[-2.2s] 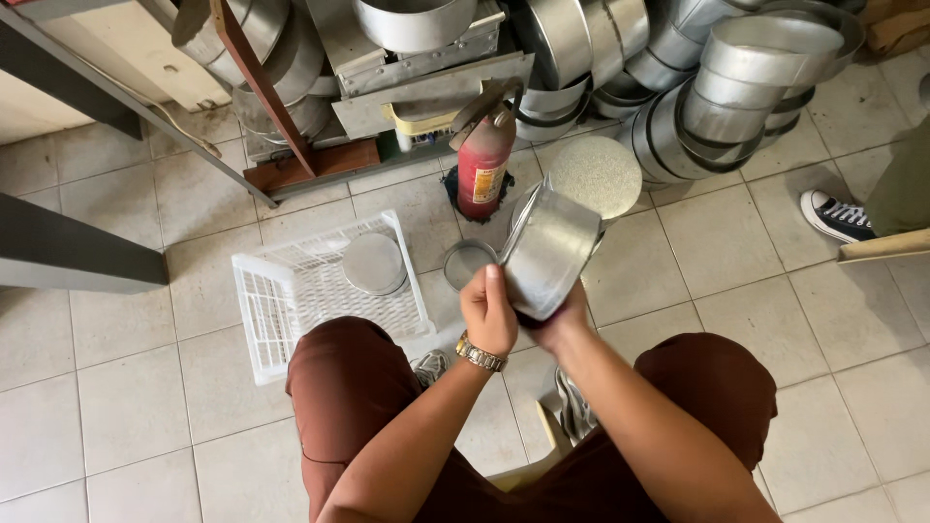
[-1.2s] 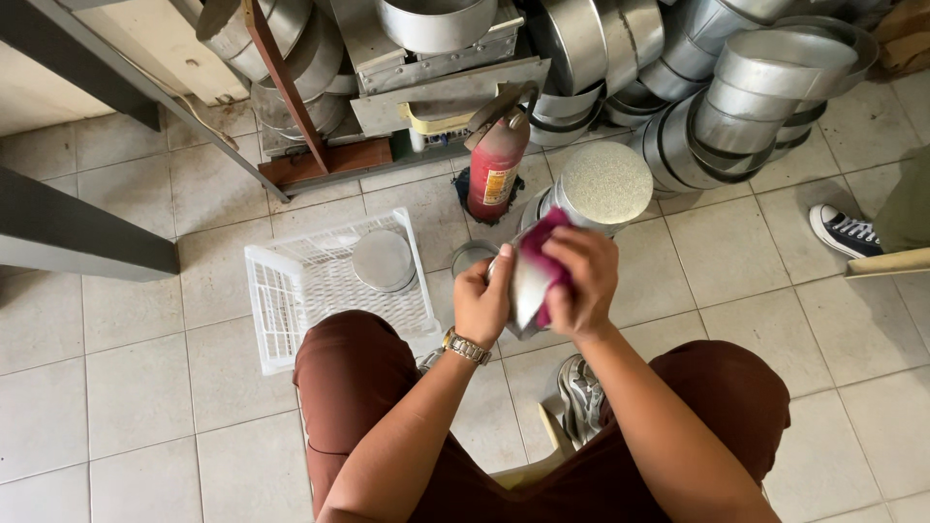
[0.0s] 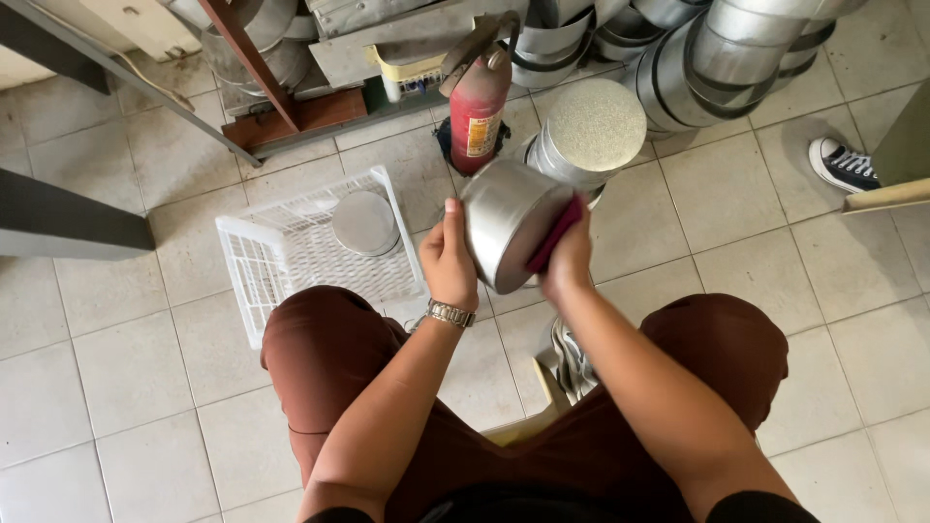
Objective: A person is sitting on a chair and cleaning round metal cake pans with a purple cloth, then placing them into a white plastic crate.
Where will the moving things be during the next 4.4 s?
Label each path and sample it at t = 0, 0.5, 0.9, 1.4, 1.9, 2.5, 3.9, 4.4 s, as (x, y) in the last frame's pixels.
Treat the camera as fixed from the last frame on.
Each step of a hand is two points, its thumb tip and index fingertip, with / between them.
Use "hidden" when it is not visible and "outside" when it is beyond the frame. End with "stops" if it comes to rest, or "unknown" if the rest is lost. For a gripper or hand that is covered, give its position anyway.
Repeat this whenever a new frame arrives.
round metal cake pan: (516, 225) (507, 277) (495, 220) (522, 179) (481, 174) (381, 180) (348, 220) (354, 219)
purple cloth: (558, 232) (502, 220) (551, 251) (595, 217) (554, 216) (551, 201) (619, 195) (596, 202)
left hand: (454, 216)/(471, 245) (479, 225)/(491, 266) (422, 206)/(440, 227) (456, 200)/(459, 191) (507, 220)/(401, 132) (428, 239)/(300, 161) (358, 262)/(367, 261) (369, 258)/(375, 259)
right hand: (584, 198)/(555, 192) (514, 252)/(499, 225) (554, 222)/(517, 208) (609, 170)/(571, 161) (586, 181)/(556, 206) (571, 174)/(528, 179) (644, 175)/(589, 154) (607, 179)/(560, 174)

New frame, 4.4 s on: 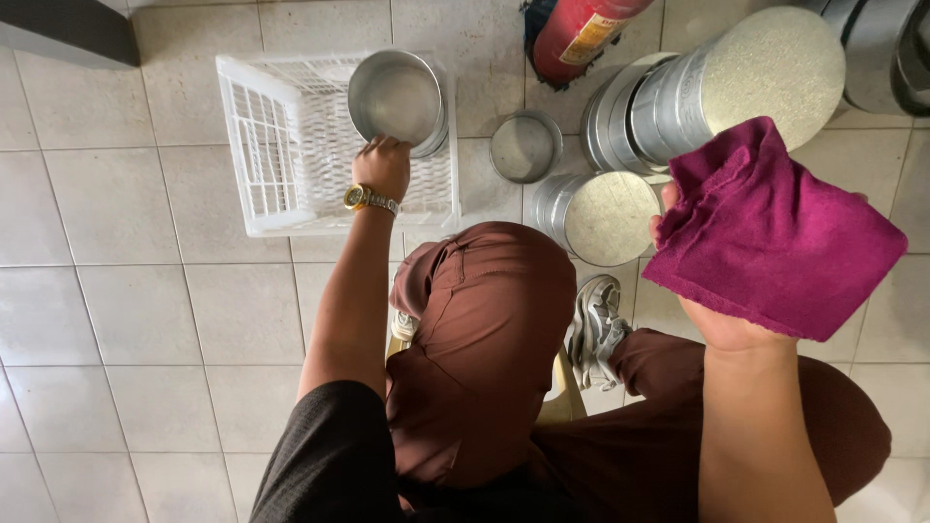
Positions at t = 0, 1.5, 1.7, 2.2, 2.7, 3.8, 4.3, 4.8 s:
purple cloth: (770, 232) (772, 241) (753, 224) (787, 240) (828, 185) (671, 217) (604, 198) (698, 190)
round metal cake pan: (525, 147) (525, 147) (525, 147) (525, 147) (523, 128) (553, 305) (482, 252) (558, 259)
left hand: (404, 158)/(411, 161) (497, 189)/(498, 183) (485, 198)/(486, 196) (508, 199)/(516, 183) (533, 161)/(541, 166) (588, 248)/(567, 243) (482, 181)/(512, 126) (562, 120)/(567, 127)
right hand: (808, 207)/(732, 168) (818, 209)/(745, 170) (839, 226)/(747, 167) (855, 231)/(801, 195) outside/(831, 119) (683, 235)/(747, 144) (716, 220)/(710, 206) (903, 241)/(892, 237)

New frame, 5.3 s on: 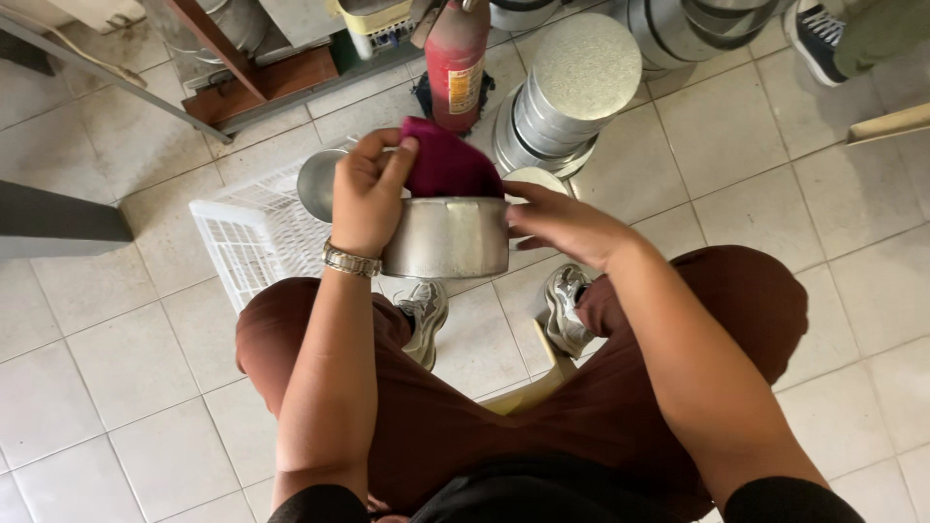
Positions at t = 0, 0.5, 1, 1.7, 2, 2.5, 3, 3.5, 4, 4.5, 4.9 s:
purple cloth: (448, 164) (451, 196) (459, 149) (488, 125) (493, 130) (514, 230) (511, 266) (488, 245) (530, 280) (483, 152) (449, 107)
round metal cake pan: (445, 237) (437, 265) (435, 236) (440, 212) (431, 214) (441, 283) (474, 294) (446, 288) (459, 313) (438, 225) (469, 201)
left hand: (405, 155)/(412, 150) (435, 183)/(442, 170) (364, 141)/(370, 138) (373, 129)/(381, 127) (385, 134)/(388, 127) (399, 224)/(403, 210) (416, 246)/(426, 234) (366, 248)/(375, 238) (409, 239)/(416, 229) (398, 163)/(397, 152) (450, 156)/(446, 143)
right hand: (518, 202)/(498, 189) (486, 217)/(485, 197) (561, 122)/(553, 132) (586, 116)/(588, 97) (586, 112)/(582, 101) (624, 202)/(618, 203) (600, 260)/(597, 253) (593, 229)/(598, 225) (594, 303)/(584, 286) (536, 138)/(536, 125) (471, 128)/(465, 124)

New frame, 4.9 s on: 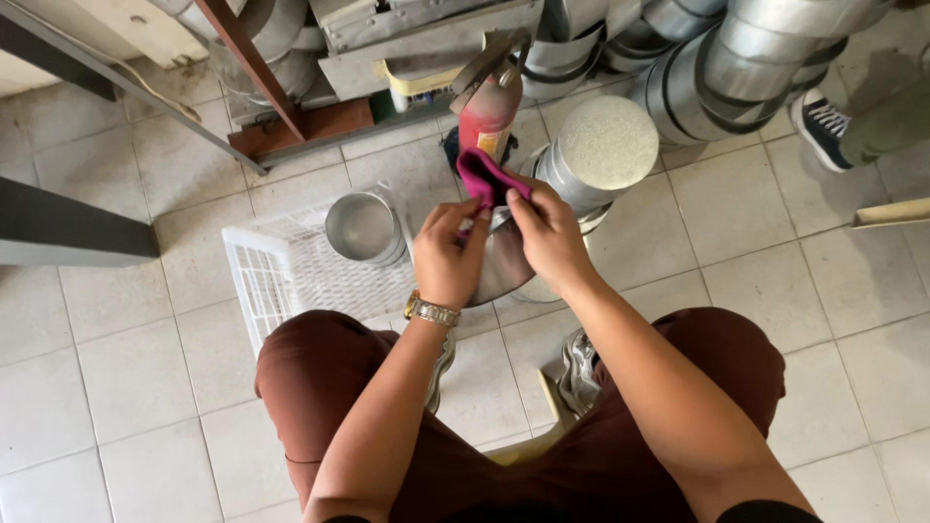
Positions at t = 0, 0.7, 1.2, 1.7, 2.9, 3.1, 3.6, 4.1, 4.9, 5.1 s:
purple cloth: (488, 179) (510, 208) (573, 183) (514, 191) (582, 181) (592, 180) (495, 229) (484, 221) (466, 204) (512, 227)
round metal cake pan: (497, 261) (519, 300) (467, 268) (471, 215) (516, 220) (516, 233) (482, 196) (502, 198) (478, 197) (493, 203)
left hand: (485, 221)/(482, 209) (530, 253)/(530, 231) (469, 220)/(463, 234) (459, 216)/(462, 234) (433, 212)/(462, 209) (432, 213)/(453, 222) (418, 199)/(454, 215) (440, 215)/(475, 206) (411, 206)/(438, 188) (427, 205)/(445, 210)
right hand: (508, 200)/(501, 194) (548, 202)/(530, 196) (585, 181)/(588, 169) (511, 226)/(511, 194) (576, 204)/(545, 204) (573, 187)/(563, 186) (475, 286)/(462, 238) (533, 278)/(511, 192) outside/(879, 176) (646, 205)/(626, 170)

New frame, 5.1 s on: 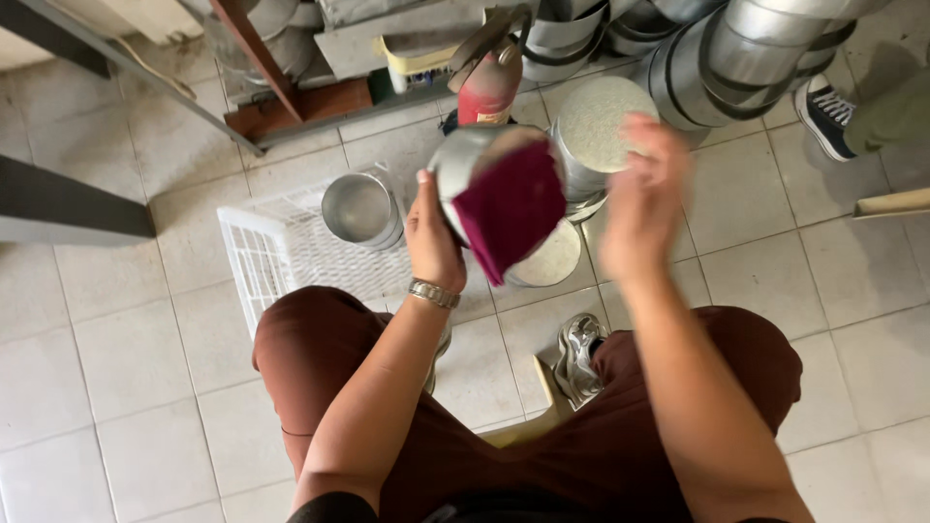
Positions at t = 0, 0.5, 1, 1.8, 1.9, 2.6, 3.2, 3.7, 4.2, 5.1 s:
purple cloth: (510, 206) (535, 226) (513, 205) (518, 284) (525, 278) (509, 208) (544, 191) (508, 223) (499, 219) (493, 219)
round metal cake pan: (491, 182) (535, 246) (516, 260) (498, 214) (498, 208) (501, 225) (483, 205) (495, 206) (491, 204) (512, 212)
left hand: (424, 182)/(442, 188) (483, 215)/(503, 238) (477, 212)/(494, 235) (413, 193)/(437, 221) (419, 188)/(457, 196) (470, 209)/(469, 230) (457, 195)/(448, 227) (448, 195)/(451, 234) (446, 198)/(452, 248) (434, 202)/(455, 232)
right hand: (644, 181)/(625, 146) (527, 188)/(532, 137) (520, 239)/(500, 197) (524, 199)/(499, 201) (542, 212)/(510, 207) (502, 253)/(485, 225) (569, 180)/(551, 155) (516, 246)/(504, 207) (493, 267)/(484, 216) (474, 279)/(453, 235)

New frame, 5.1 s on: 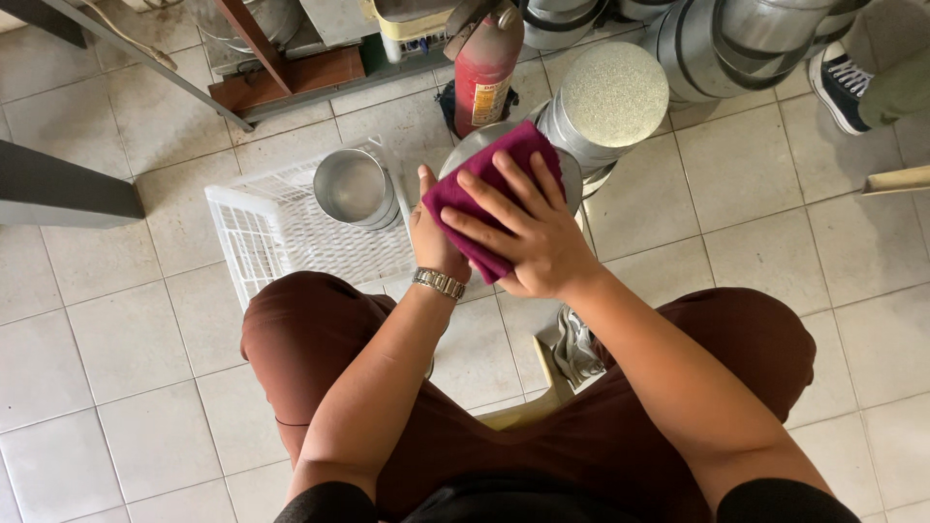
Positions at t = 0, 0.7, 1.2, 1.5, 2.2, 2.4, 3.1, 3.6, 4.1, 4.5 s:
purple cloth: (491, 196) (501, 186) (577, 148) (562, 215) (542, 200) (514, 204) (539, 227) (554, 166) (602, 137) hidden
round metal cake pan: (511, 189) (486, 204) (503, 195) (475, 196) (476, 160) (469, 170) (498, 189) (476, 162) (489, 170) (500, 195)
left hand: (429, 178)/(451, 211) (430, 170)/(445, 225) (435, 170)/(469, 176) (421, 193)/(454, 169) (445, 181)/(459, 170) (425, 169)/(454, 169) (461, 177)/(482, 184) (406, 143)/(458, 154) (422, 154)/(472, 162) (456, 179)/(487, 186)
right hand: (472, 260)/(449, 214) (501, 239)/(484, 192) (570, 147)/(541, 157) (584, 152)/(529, 156) (529, 208)/(533, 242) (521, 235)/(527, 232) (534, 181)/(495, 199) (575, 182)/(577, 118) (587, 166)/(615, 128) (499, 241)/(478, 229)

